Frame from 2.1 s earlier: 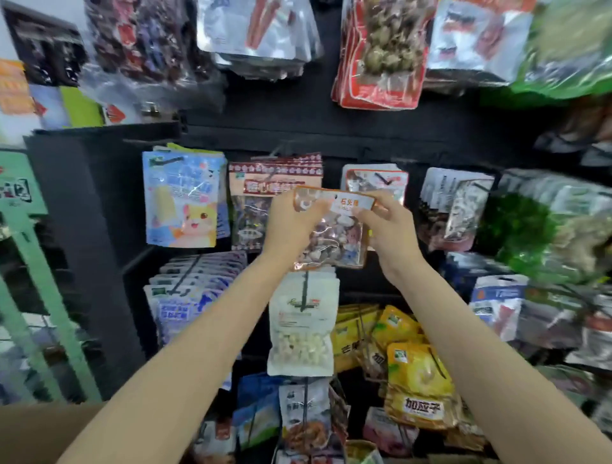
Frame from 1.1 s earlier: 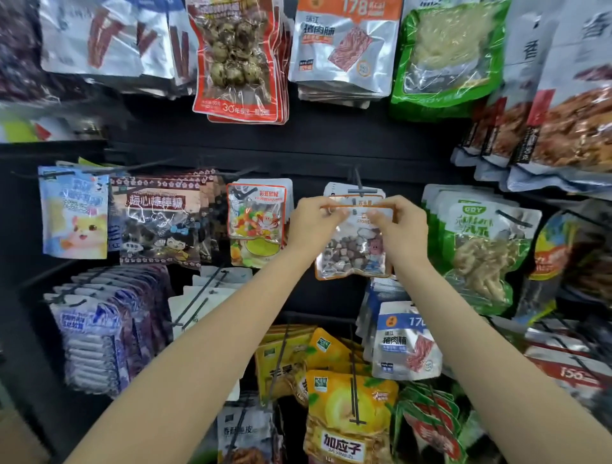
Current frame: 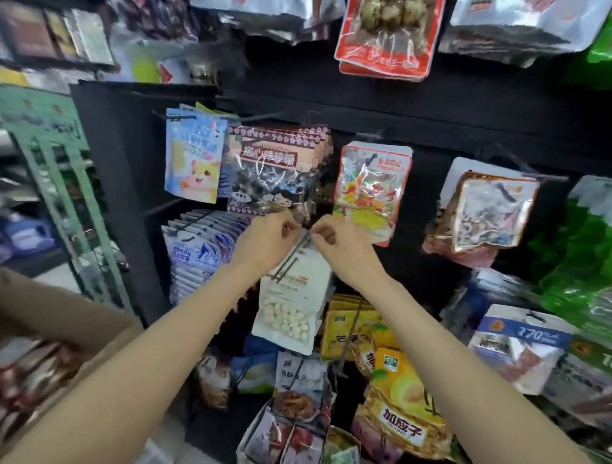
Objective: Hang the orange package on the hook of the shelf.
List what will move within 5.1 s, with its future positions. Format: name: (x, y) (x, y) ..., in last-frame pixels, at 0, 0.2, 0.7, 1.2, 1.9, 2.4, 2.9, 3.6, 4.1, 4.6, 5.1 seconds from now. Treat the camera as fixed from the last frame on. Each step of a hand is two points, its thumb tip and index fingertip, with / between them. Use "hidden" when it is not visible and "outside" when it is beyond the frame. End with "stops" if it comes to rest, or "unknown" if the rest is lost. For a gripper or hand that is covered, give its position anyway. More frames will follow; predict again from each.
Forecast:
orange-edged stone candy packet: hidden hidden hidden hidden (39, 289) (187, 248) (354, 258) (490, 238) (486, 234) (477, 218) (489, 218)
left hand: (297, 230)/(298, 231) (162, 256)/(167, 259) outside outside outside (123, 244)/(147, 240) (344, 238)/(336, 232) (496, 197)/(481, 203) (490, 190)/(475, 199) (471, 183)/(471, 174) (430, 205)/(429, 186)
right hand: (313, 233)/(308, 233) (177, 267)/(174, 269) (6, 375)/(18, 376) (16, 404)/(1, 401) (42, 297)/(31, 297) (192, 245)/(190, 245) (361, 227)/(367, 228) (530, 208)/(528, 201) (537, 198)/(526, 195) (521, 207)/(528, 185) (456, 226)/(451, 216)

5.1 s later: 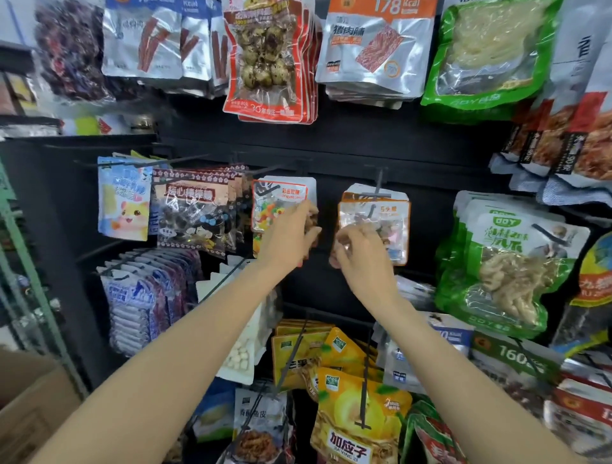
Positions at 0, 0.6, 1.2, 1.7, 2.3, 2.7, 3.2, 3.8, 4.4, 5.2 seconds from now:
red-edged jelly bean packet: hidden hidden outside outside outside (11, 277) (208, 234) (265, 223) (275, 211) (275, 211)
left hand: (318, 225)/(317, 209) outside outside outside outside outside (197, 201)/(198, 201) (257, 187)/(262, 185) (260, 188)/(261, 181) (80, 283)/(87, 283)
right hand: (340, 242)/(339, 234) (12, 371)/(11, 381) outside outside outside (14, 249)/(21, 249) (203, 199)/(196, 207) (273, 188)/(264, 195) (290, 199)/(289, 193) (101, 276)/(100, 279)

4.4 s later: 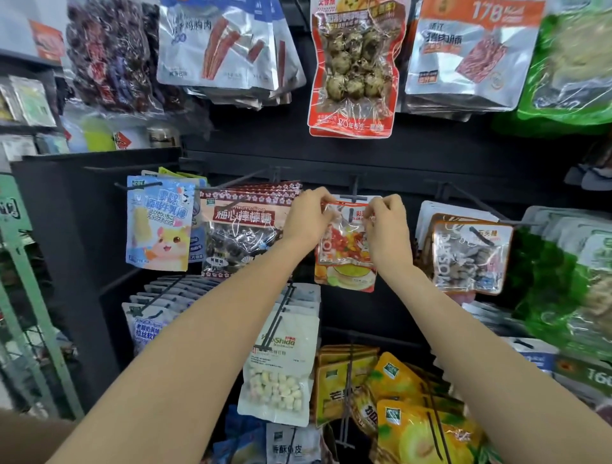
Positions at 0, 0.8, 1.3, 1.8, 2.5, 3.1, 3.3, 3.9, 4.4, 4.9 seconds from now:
orange-edged stone candy packet: outside outside outside outside outside outside (72, 395) (505, 311) (500, 288) (505, 284)
left hand: (335, 209)/(333, 201) (131, 330)/(137, 328) outside outside outside outside (58, 372)/(46, 374) (476, 268)/(476, 256) (468, 244)/(471, 246) (474, 237)/(472, 237)
right hand: (370, 221)/(368, 213) (158, 321)/(155, 324) outside outside outside outside (124, 357)/(109, 368) (514, 269)/(509, 265) (496, 246)/(494, 252) (509, 240)/(509, 237)

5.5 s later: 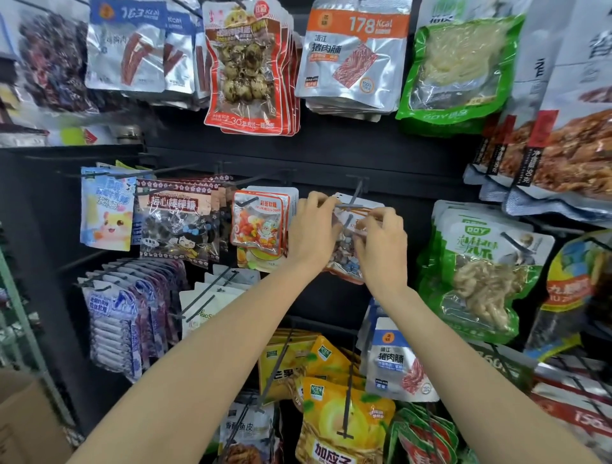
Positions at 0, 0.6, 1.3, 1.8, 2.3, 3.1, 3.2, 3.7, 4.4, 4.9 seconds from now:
orange-edged stone candy packet: hidden hidden hidden outside outside outside outside (54, 254) (309, 266) (339, 256)
left hand: (336, 220)/(337, 197) (197, 273)/(201, 270) outside outside outside outside outside (49, 257)/(30, 240) (309, 227)/(309, 228) (334, 216)/(337, 218)
right hand: (362, 240)/(363, 230) (212, 279)/(208, 279) outside outside outside outside outside (74, 258)/(60, 257) (321, 225)/(323, 229) (351, 219)/(348, 220)

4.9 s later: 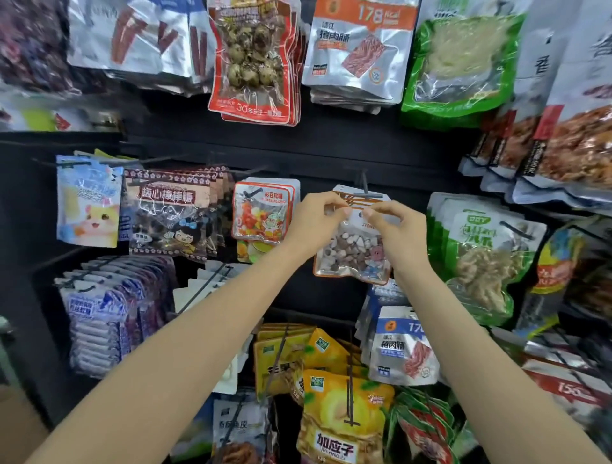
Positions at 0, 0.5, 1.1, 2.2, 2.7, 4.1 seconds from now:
orange-edged stone candy packet: (353, 246) (354, 247) (352, 229) hidden hidden hidden
left hand: (349, 206)/(350, 209) (347, 207)/(348, 212) (340, 215)/(340, 187) outside outside outside
right hand: (365, 209)/(363, 210) (366, 209)/(362, 212) (372, 221)/(375, 196) outside outside outside

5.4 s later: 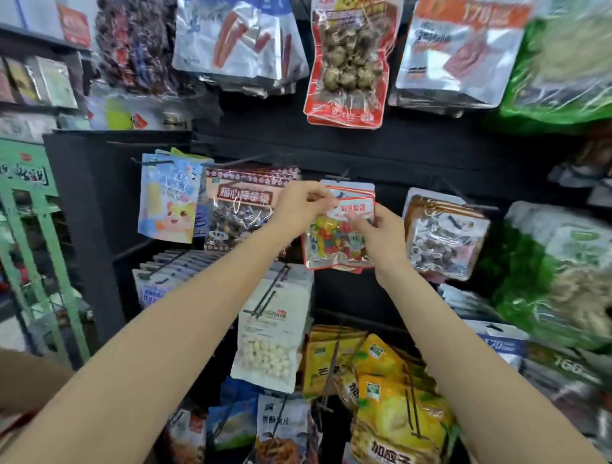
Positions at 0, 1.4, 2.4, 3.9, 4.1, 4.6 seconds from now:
red-edged jelly bean packet: (338, 232) (342, 217) hidden hidden (351, 209) (351, 209)
red-edged jelly bean packet: hidden hidden outside outside (63, 268) (281, 242)
left hand: (336, 204)/(334, 202) (313, 202)/(318, 178) outside outside (14, 269)/(24, 267) (275, 208)/(277, 208)
right hand: (347, 211)/(345, 211) (337, 233)/(342, 218) outside (11, 313)/(6, 321) (75, 286)/(113, 259) (287, 213)/(291, 213)

